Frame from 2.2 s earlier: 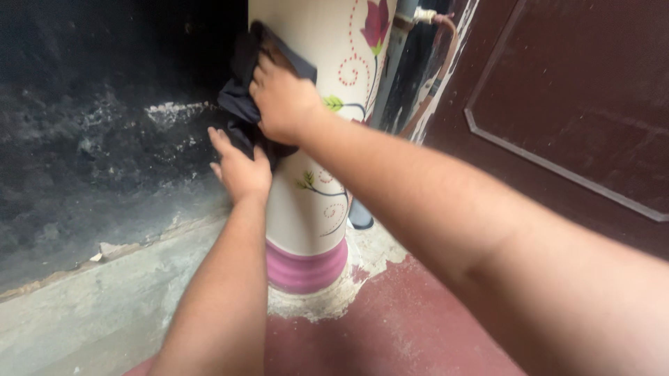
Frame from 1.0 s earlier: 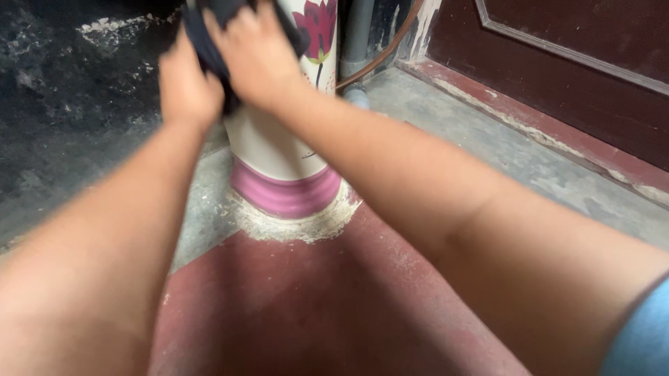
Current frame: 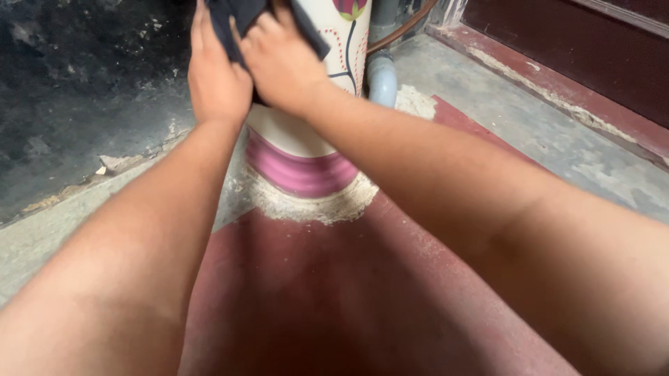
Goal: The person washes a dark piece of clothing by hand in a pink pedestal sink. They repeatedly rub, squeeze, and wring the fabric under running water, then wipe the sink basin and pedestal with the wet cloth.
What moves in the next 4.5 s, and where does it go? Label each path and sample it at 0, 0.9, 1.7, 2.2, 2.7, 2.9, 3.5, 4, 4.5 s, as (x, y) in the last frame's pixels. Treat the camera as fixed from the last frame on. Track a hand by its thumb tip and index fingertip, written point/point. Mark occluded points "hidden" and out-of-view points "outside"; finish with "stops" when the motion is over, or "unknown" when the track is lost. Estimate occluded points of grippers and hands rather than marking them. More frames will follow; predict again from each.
dark navy cloth: (249, 26) (291, 153) (245, 120) (283, 173) (312, 161) (287, 148) (254, 146) (276, 173) (351, 139)
left hand: (230, 31)/outside (300, 179)/(265, 146) (249, 144)/(217, 114) (304, 203)/(279, 180) (339, 182)/(299, 169) (307, 170)/(270, 160) (262, 159)/(250, 138) (281, 196)/(271, 185) (343, 164)/(324, 131)
right hand: (250, 66)/(246, 39) (306, 177)/(303, 168) (259, 140)/(254, 124) (304, 197)/(293, 183) (336, 179)/(317, 165) (302, 166)/(287, 152) (262, 165)/(248, 139) (282, 193)/(271, 178) (362, 143)/(354, 119)

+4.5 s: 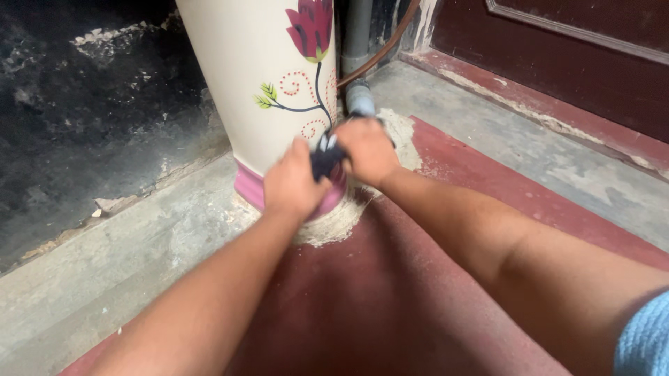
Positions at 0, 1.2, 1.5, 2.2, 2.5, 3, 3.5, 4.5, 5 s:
dark navy cloth: (332, 155) (321, 203) (348, 184) (318, 203) (336, 193) (356, 179) (319, 214) (360, 200) (353, 147)
left hand: (327, 179)/(306, 149) (300, 209)/(295, 203) (331, 202)/(334, 194) (291, 220)/(299, 211) (319, 186)/(326, 168) (341, 199)/(349, 169) (310, 207)/(316, 192) (353, 182)/(354, 171) (362, 179)/(373, 147)
right hand: (343, 157)/(333, 136) (321, 203)/(344, 158) (338, 186)/(335, 165) (318, 208)/(332, 179) (329, 168)/(324, 153) (354, 167)/(339, 148) (316, 186)/(337, 169) (353, 150)/(339, 154) (350, 141)/(339, 151)

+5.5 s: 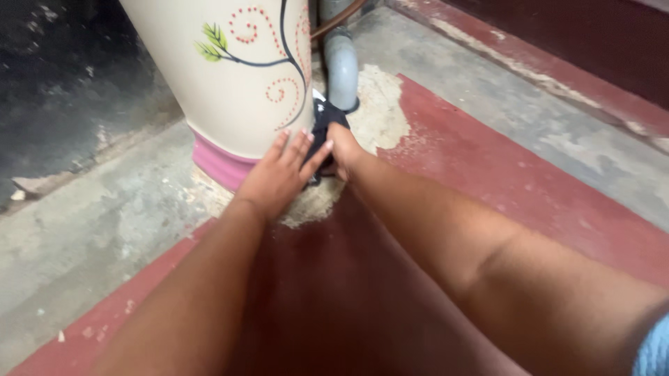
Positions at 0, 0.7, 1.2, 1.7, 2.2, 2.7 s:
dark navy cloth: (324, 134) (354, 99) (384, 116) (347, 120) (319, 142) (308, 49)
left hand: (301, 177)/(329, 141) (331, 157)/(344, 72) (346, 122)/(370, 87) (322, 131)/(340, 89) (326, 147)/(348, 100) (323, 109)/(338, 54)
right hand: (329, 128)/(313, 134) (369, 60)/(340, 72) (412, 75)/(381, 88) (368, 82)/(334, 93) (328, 105)/(303, 110) (324, 71)/(312, 49)

